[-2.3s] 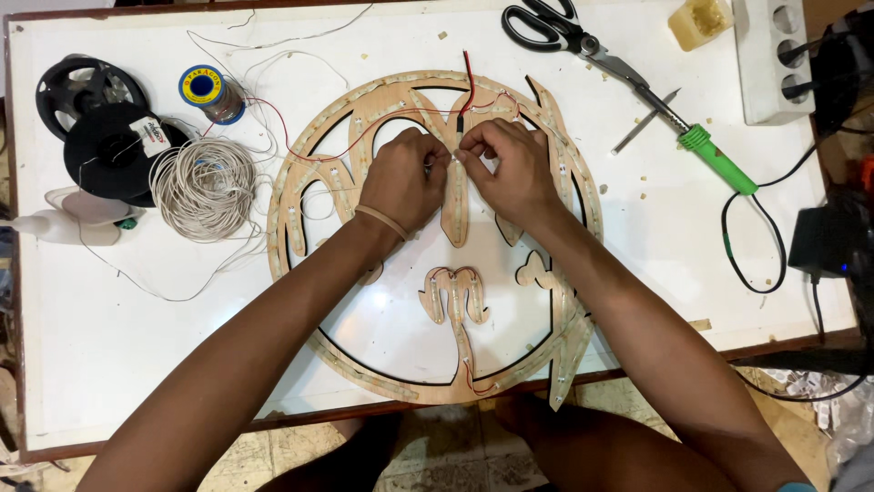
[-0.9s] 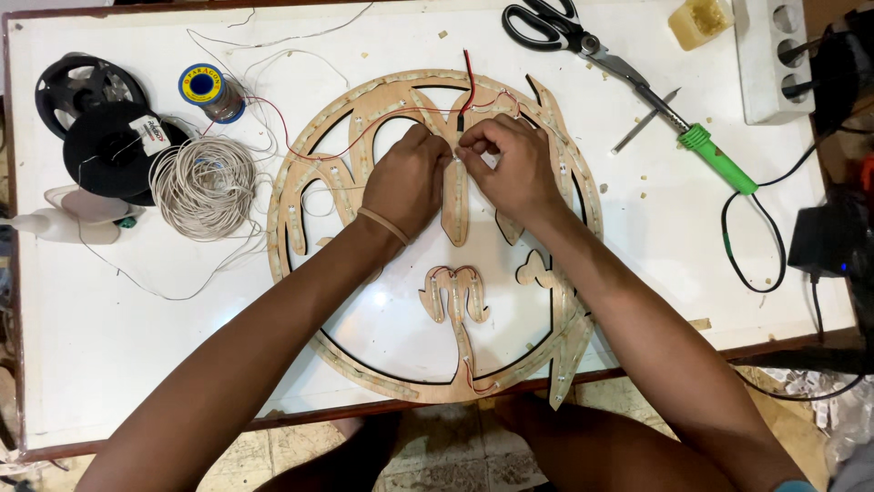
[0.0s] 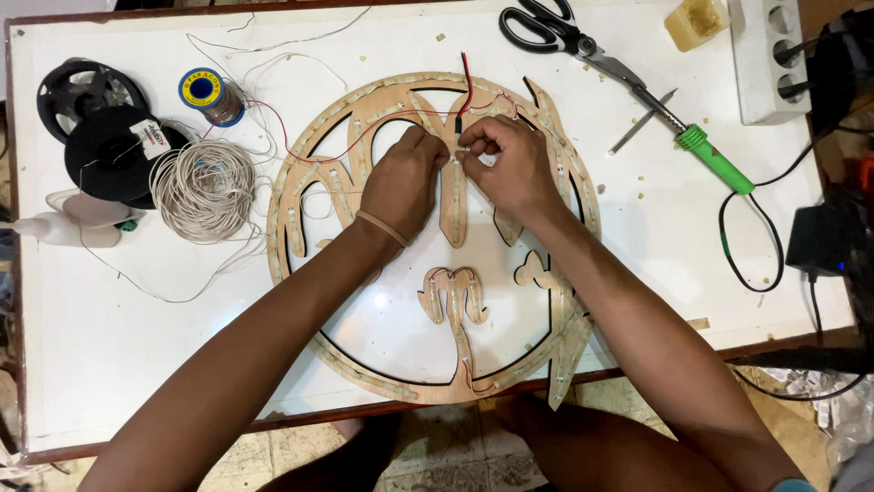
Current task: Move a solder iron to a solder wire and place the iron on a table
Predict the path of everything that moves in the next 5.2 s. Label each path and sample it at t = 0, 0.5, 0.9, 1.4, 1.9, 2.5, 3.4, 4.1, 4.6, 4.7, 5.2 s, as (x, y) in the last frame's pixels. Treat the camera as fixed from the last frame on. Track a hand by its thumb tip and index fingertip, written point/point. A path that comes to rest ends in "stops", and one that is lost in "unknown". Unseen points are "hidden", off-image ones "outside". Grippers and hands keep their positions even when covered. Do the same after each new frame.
green-handled soldering iron: (694, 139) (694, 139) (694, 139) (694, 139) (696, 138) (706, 116) (727, 85) (604, 158) (572, 187) (568, 186) (554, 191)
right hand: (459, 158)/(462, 146) (471, 147)/(471, 136) (635, 129)/(640, 130) (615, 147)/(623, 131) (711, 159)/(728, 141) (722, 150)/(731, 135) (797, 61)/(796, 67) (642, 157)/(632, 154) (598, 183)/(595, 190) (590, 184)/(587, 190) (577, 189)/(573, 189)

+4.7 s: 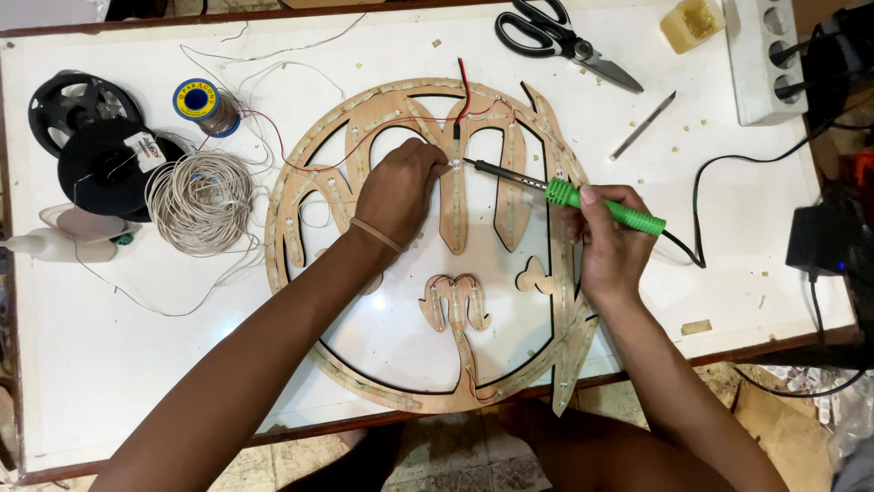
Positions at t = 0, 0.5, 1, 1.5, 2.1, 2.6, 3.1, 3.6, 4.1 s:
green-handled soldering iron: (563, 193) (548, 198) stops
right hand: (585, 191)/(582, 197) (572, 196)/(568, 196) (570, 199)/(567, 199) stops

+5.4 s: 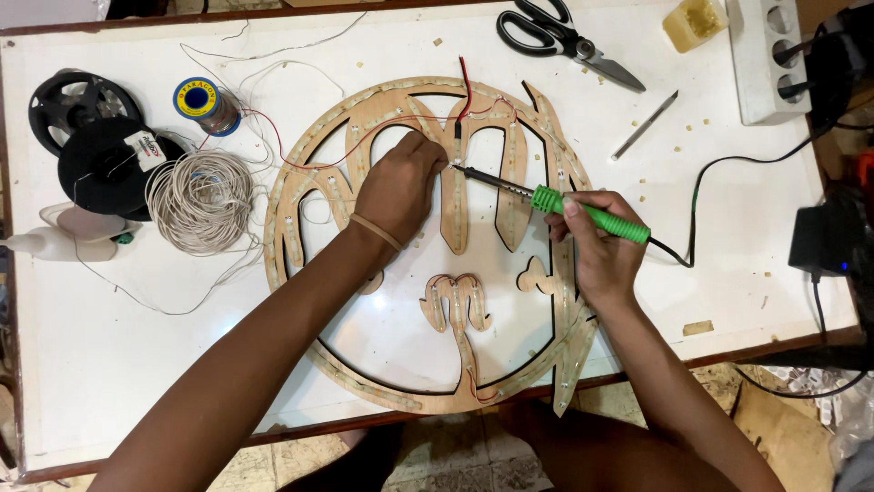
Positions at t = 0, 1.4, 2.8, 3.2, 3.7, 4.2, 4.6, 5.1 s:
green-handled soldering iron: (548, 201) (547, 199) (547, 200) (552, 198) (563, 192) (573, 186) (669, 153) (689, 158)
right hand: (568, 201)/(565, 198) (571, 201)/(566, 197) (569, 202)/(565, 199) (575, 201)/(570, 197) (589, 196)/(584, 192) (598, 188)/(592, 187) (702, 162)/(686, 174) (745, 167)/(705, 184)

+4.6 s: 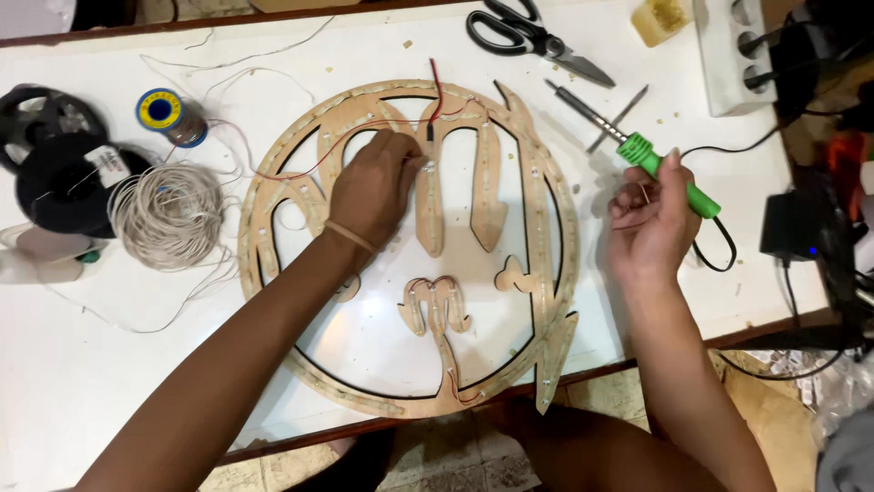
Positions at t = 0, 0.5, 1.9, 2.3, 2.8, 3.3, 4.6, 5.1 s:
green-handled soldering iron: (635, 149) (659, 152) stops
black-handled scissors: (545, 44) (545, 44) (539, 37) (525, 37) (520, 32) (519, 15) (508, 211) (509, 201)
left hand: (421, 159)/(414, 158) (422, 157)/(417, 155) (421, 166)/(418, 162) (417, 166)/(416, 163) (420, 165)/(421, 168) (457, 181)/(429, 145) (416, 160)/(417, 159) (419, 159)/(418, 160)
right hand: (667, 157)/(653, 169) (712, 160)/(675, 177) (526, 44)/(533, 21) (496, 49)/(483, 21) (516, 77)/(486, 58) (502, 54)/(523, 11) (532, 251)/(521, 208) (536, 242)/(520, 200)

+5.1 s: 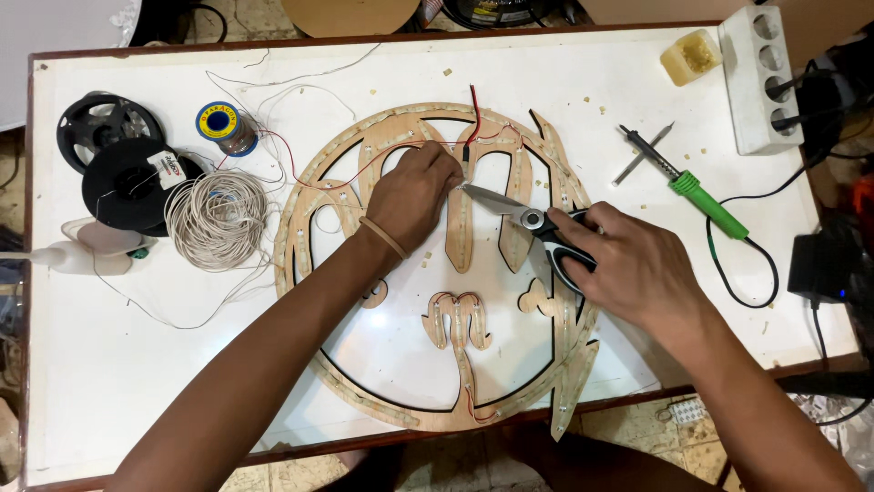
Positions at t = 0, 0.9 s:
black-handled scissors: (541, 223) (534, 206)
right hand: (567, 264)/(553, 222) (580, 224)/(539, 183)

